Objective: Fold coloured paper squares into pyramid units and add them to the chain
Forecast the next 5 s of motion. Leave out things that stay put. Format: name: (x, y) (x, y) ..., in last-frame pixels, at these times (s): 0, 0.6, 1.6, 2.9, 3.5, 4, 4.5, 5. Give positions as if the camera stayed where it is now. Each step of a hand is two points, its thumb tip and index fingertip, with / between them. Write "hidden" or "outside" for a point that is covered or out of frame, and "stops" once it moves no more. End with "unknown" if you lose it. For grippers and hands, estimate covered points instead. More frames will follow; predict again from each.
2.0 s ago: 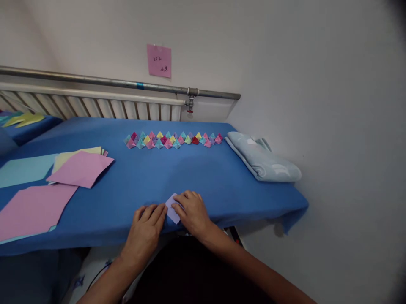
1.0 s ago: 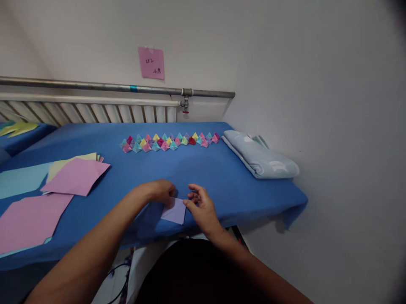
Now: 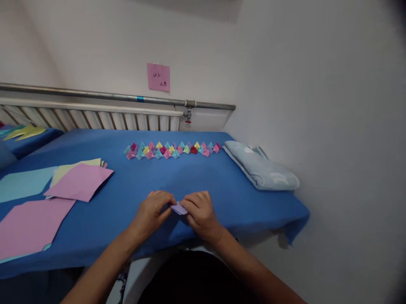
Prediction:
folded lavender origami paper: (179, 209) (179, 221) (181, 215) (180, 215) (181, 215) (180, 215) (178, 214) (177, 213)
left hand: (172, 205)/(176, 205) (170, 228)/(177, 222) (172, 213)/(168, 219) (173, 214)/(166, 219) (174, 214)/(175, 214) (170, 227)/(182, 219) (168, 231)/(181, 220) (170, 232)/(181, 222)
right hand: (182, 207)/(177, 206) (184, 233)/(180, 222) (188, 216)/(190, 221) (187, 216)/(191, 221) (187, 215)/(192, 221) (188, 215)/(192, 220) (185, 220)/(179, 217) (180, 230)/(176, 213)

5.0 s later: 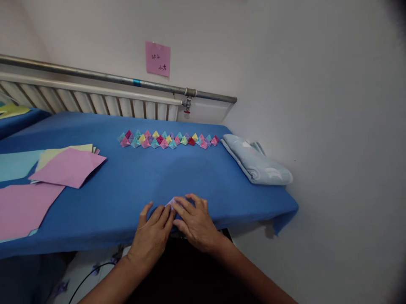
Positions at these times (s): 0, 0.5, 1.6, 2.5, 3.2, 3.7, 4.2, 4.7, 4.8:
folded lavender origami paper: (173, 203) (172, 206) (174, 204) (181, 208) (184, 209) (183, 209) (180, 200) (179, 192) (179, 192)
left hand: (165, 221)/(176, 212) (160, 226)/(174, 213) (169, 227)/(177, 213) (177, 211)/(176, 211) (182, 209)/(177, 207) (180, 208)/(175, 208) (173, 200)/(173, 203) (178, 195)/(177, 201) (178, 195)/(178, 201)
right hand: (175, 220)/(172, 203) (172, 223)/(170, 205) (177, 235)/(174, 208) (202, 224)/(196, 211) (202, 223)/(195, 211) (202, 223)/(196, 211) (202, 221)/(195, 210) (182, 206)/(181, 197) (182, 205)/(181, 194)

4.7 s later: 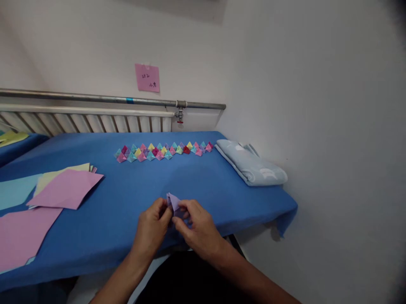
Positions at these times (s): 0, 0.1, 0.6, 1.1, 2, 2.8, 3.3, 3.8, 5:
folded lavender origami paper: (173, 203) (174, 203) (178, 201) (178, 204) (179, 207) (173, 209) (179, 217) (180, 217) (174, 224)
left hand: (172, 206)/(173, 212) (172, 206)/(173, 212) (176, 204)/(176, 209) (175, 206)/(175, 201) (168, 208)/(173, 205) (176, 213)/(178, 215) (179, 223)/(180, 233) (181, 224)/(174, 240) (163, 229)/(173, 227)
right hand: (178, 216)/(176, 207) (178, 215)/(175, 205) (182, 207)/(176, 202) (185, 205)/(178, 201) (186, 209)/(180, 205) (179, 209)/(179, 201) (181, 203)/(179, 209) (181, 203)/(183, 212) (175, 213)/(172, 209)

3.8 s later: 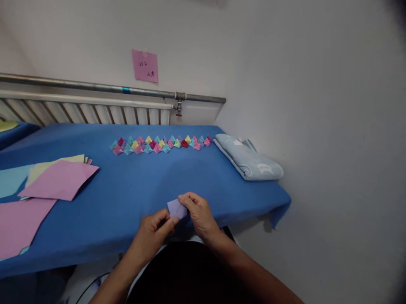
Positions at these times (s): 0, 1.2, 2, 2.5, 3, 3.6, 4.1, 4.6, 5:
folded lavender origami paper: (177, 209) (171, 216) (169, 216) (169, 216) (169, 220) (171, 217) stops
left hand: (178, 216)/(171, 231) (160, 220)/(170, 219) (164, 220)/(167, 218) (162, 219)/(167, 216) (162, 219)/(168, 220) (163, 219)/(170, 218) (165, 218)/(168, 218) (163, 211)/(168, 201) (164, 210)/(167, 201)
right hand: (179, 196)/(180, 205) (172, 205)/(169, 201) (173, 220)/(170, 218) (175, 220)/(170, 218) (176, 222)/(169, 219) (177, 217)/(174, 217) (176, 214)/(175, 219) (176, 209)/(176, 214) (175, 207)/(176, 211)

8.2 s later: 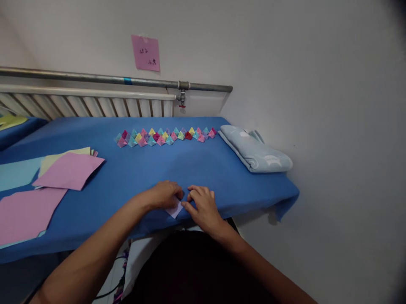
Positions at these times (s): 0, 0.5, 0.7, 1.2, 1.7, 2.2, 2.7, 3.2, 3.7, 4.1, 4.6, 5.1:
folded lavender origami paper: (174, 209) (175, 197) (176, 194) (174, 201) (172, 207) (172, 208) (173, 208) (172, 203) stops
left hand: (173, 202)/(181, 202) (173, 194)/(169, 196) (174, 192)/(168, 195) (168, 199)/(170, 201) (163, 213)/(172, 209) (164, 212)/(174, 207) (166, 213)/(175, 208) (168, 209)/(171, 206) (166, 205)/(168, 206) (167, 203)/(167, 204) stops
right hand: (183, 201)/(186, 202) (189, 195)/(188, 192) (177, 199)/(176, 195) (180, 200)/(174, 201) (180, 213)/(173, 206) (179, 215)/(172, 210) (179, 212)/(176, 208) (178, 206)/(177, 208) (178, 203)/(180, 207) stops

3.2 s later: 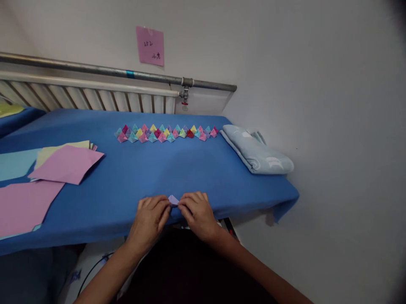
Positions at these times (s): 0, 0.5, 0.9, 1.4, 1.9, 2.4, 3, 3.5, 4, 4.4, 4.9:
left hand: (169, 207)/(172, 203) (167, 203)/(169, 203) (168, 201)/(167, 202) (169, 199)/(165, 204) (168, 199)/(165, 203) (165, 209)/(175, 205) (162, 209)/(175, 204) (154, 215)/(168, 206) (151, 215)/(166, 205) (167, 206)/(173, 202) (172, 201)/(171, 204)
right hand: (179, 204)/(178, 206) (179, 201)/(180, 205) (179, 200)/(181, 205) (180, 200)/(183, 205) (181, 200)/(182, 204) (179, 200)/(182, 202) (181, 198)/(179, 199) (173, 203)/(172, 201) (177, 202)/(177, 199) (186, 201)/(182, 196) (188, 195)/(189, 192)

